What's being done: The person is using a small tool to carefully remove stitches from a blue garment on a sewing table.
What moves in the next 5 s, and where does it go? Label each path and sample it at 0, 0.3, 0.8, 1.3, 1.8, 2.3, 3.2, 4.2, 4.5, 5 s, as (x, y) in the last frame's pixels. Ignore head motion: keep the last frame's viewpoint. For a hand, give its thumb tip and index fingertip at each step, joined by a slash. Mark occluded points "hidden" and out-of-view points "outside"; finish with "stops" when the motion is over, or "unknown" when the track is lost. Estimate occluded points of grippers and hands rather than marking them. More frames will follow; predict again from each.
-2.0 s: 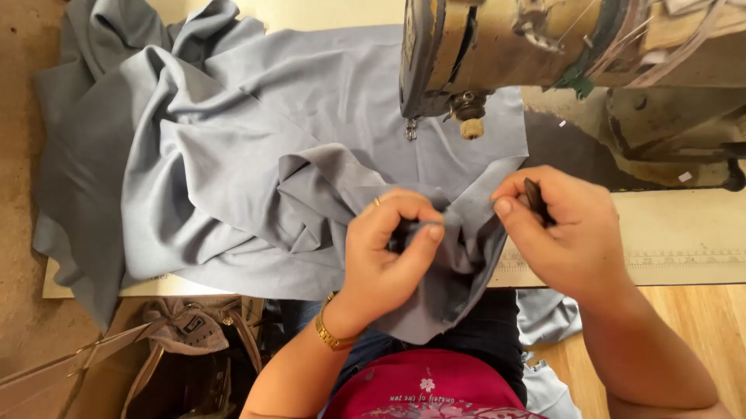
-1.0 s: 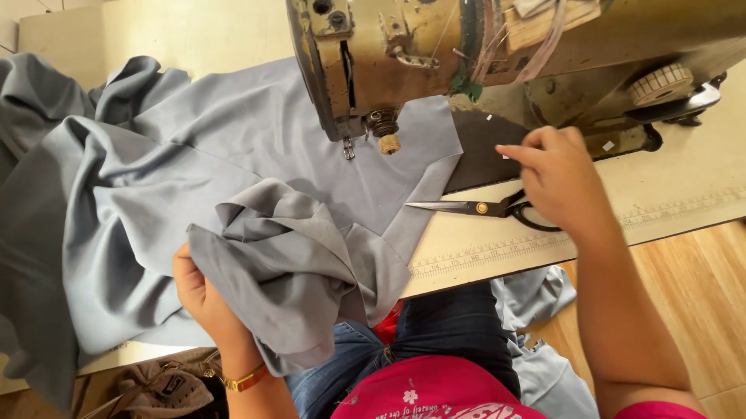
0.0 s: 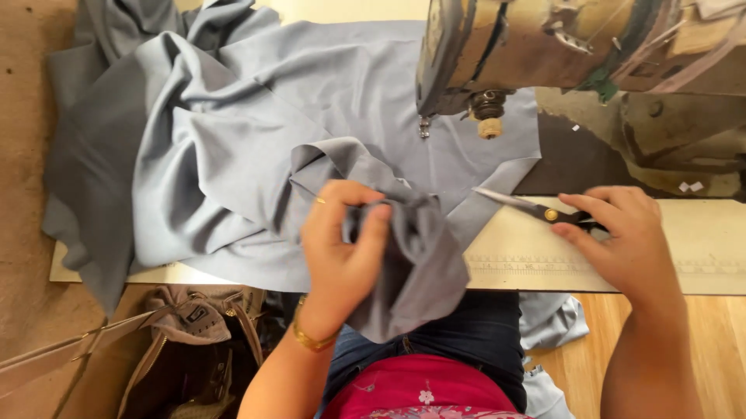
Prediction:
black-handled tailor's scissors: (565, 219) (628, 191) stops
left hand: (379, 204)/(376, 205) (427, 228)/(424, 226) (405, 256)/(378, 188) (548, 403)/(589, 360) (398, 282)/(414, 261) (437, 263)/(428, 266) (452, 251)/(441, 259) (360, 213)/(359, 196) (449, 240)/(431, 250) (317, 250)/(310, 231)
right hand: (557, 226)/(564, 199) (566, 220)/(557, 185) (471, 190)/(466, 190) (461, 184)/(460, 171) (446, 284)/(457, 278) (487, 250)/(493, 244) (480, 212)/(488, 241) (470, 227)/(461, 238) (477, 224)/(459, 226) (590, 170)/(620, 139)

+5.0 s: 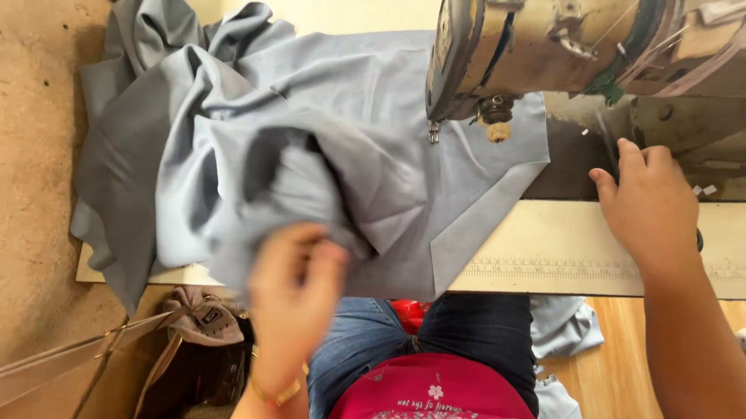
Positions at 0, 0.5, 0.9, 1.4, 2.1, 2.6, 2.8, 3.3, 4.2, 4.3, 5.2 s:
black-handled tailor's scissors: (635, 190) (639, 234) (475, 296) (460, 293) (486, 288) (518, 257) (521, 237) (476, 251) (463, 255) (462, 255) (496, 247)
left hand: (330, 248)/(324, 230) (351, 232)/(350, 235) (392, 245)/(389, 257) (388, 254)/(394, 256) (408, 245)/(401, 243) (422, 217)/(419, 218) (449, 230)/(438, 194) (417, 210)/(416, 205) (410, 222)/(413, 211) (414, 225)/(416, 215) (411, 225)/(412, 230)
right hand: (598, 173)/(627, 142) (612, 212)/(595, 175) (447, 283)/(437, 279) (438, 284)/(423, 268) (453, 279)/(451, 255) (478, 252)/(493, 260) (486, 229)/(490, 225) (463, 242)/(448, 200) (451, 245)/(435, 203) (451, 243)/(439, 204) (456, 226)/(478, 238)

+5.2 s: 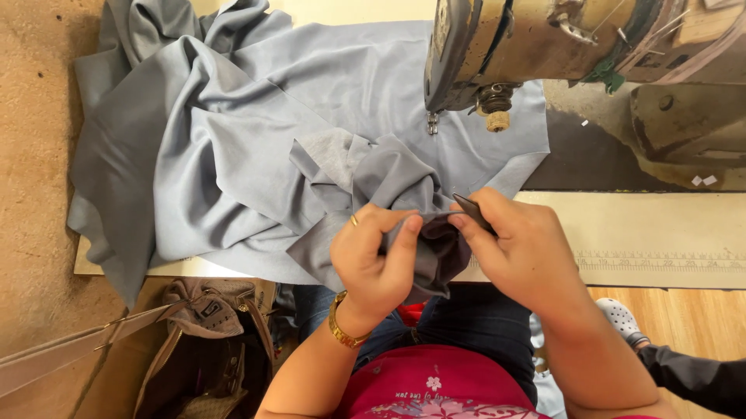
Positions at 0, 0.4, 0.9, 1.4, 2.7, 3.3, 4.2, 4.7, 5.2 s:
black-handled tailor's scissors: (499, 239) (520, 233) (494, 267) (494, 268) (544, 245) (518, 279) (514, 228) (574, 222) (526, 290)
left hand: (412, 216)/(414, 222) (446, 242)/(435, 206) (430, 224)/(437, 215) (440, 242)/(443, 226) (418, 231)/(414, 233) (443, 257)/(438, 256) (394, 244)/(393, 248) (426, 220)/(421, 223) (430, 223)/(427, 217)
right hand: (458, 217)/(480, 229) (477, 218)/(472, 217) (487, 259)/(463, 214) (474, 253)/(459, 212) (508, 232)/(482, 185) (494, 262)/(455, 225) (459, 211)/(472, 214) (539, 228)/(524, 189) (508, 277)/(479, 235)

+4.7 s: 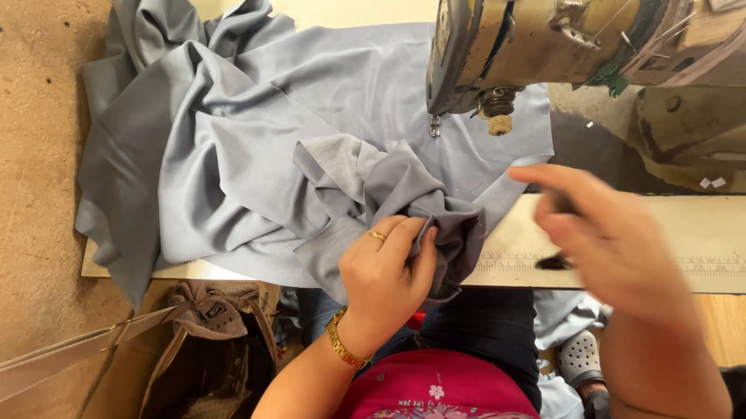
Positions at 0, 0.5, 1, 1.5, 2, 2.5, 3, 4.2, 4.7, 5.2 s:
black-handled tailor's scissors: (577, 227) (529, 295) (514, 284) (515, 282) (516, 229) (565, 196) (566, 197) (527, 222) (534, 233) (543, 233)
left hand: (427, 226)/(422, 229) (431, 228)/(428, 223) (435, 242)/(433, 231) (441, 244)/(439, 231) (429, 238)/(429, 233) outside/(491, 350) (476, 414)/(461, 339) (451, 259)/(449, 252) (419, 226)/(418, 205) (421, 235)/(411, 168)
right hand: (542, 233)/(527, 194) (510, 282)/(482, 239) (486, 259)/(452, 221) (480, 252)/(454, 216) (469, 211)/(469, 205) (528, 161)/(518, 140) (519, 170)/(521, 142) (474, 198)/(476, 196) (483, 211)/(484, 208) (490, 210)/(500, 209)

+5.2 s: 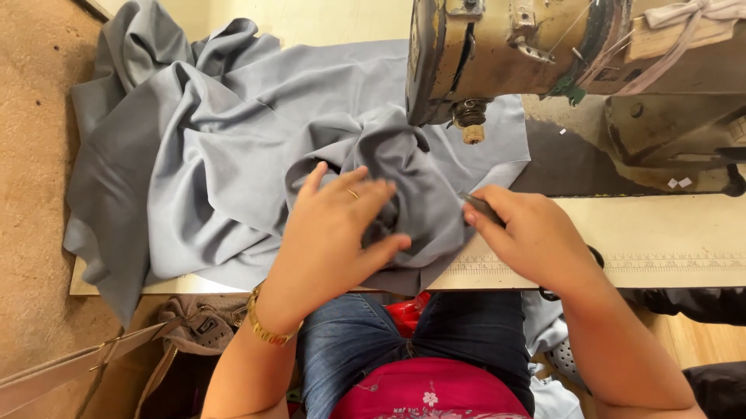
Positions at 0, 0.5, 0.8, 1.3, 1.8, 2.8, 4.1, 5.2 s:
black-handled tailor's scissors: (522, 236) (532, 226) (524, 232) (516, 235) (518, 235) (538, 222) (523, 230) (515, 230)
left hand: (404, 240)/(393, 177) (483, 337)/(527, 309) (439, 225)/(439, 198) (422, 222)/(416, 197) (443, 237)/(408, 188) (435, 268)/(436, 254) stops
right hand: (471, 215)/(481, 214) (489, 205)/(477, 191) (479, 216)/(479, 216) (468, 223)/(468, 217) (469, 225)/(462, 215) (486, 209)/(497, 216) (474, 214)/(481, 219) (468, 210)/(484, 224)

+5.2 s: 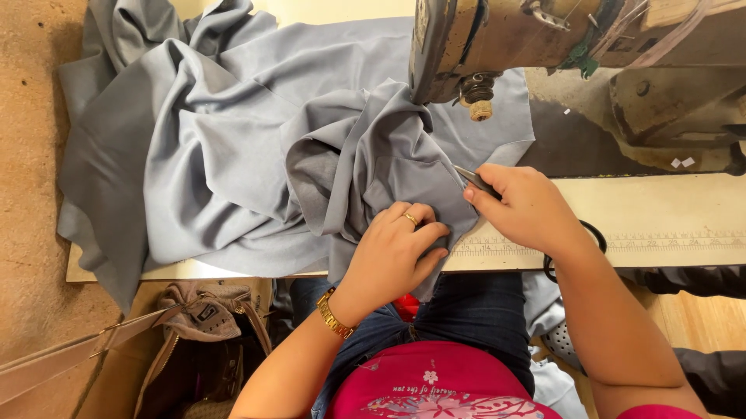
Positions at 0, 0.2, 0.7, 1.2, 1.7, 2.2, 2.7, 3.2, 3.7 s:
black-handled tailor's scissors: (522, 209) (528, 207) (526, 208) (528, 205) (573, 157) (584, 162) stops
left hand: (441, 250)/(440, 235) (441, 251)/(440, 236) (441, 250)/(440, 235) (443, 254)/(439, 226) (391, 258)/(339, 192) (386, 345)/(370, 281) (436, 387)/(478, 350) (483, 371)/(496, 304) (425, 378)/(449, 318)
right hand: (474, 190)/(489, 204) (481, 185)/(497, 200) (478, 191)/(483, 199) (481, 180)/(483, 169) (560, 159)/(563, 122) outside (700, 374)/(635, 324) (645, 322)/(631, 275) (682, 376)/(667, 268)

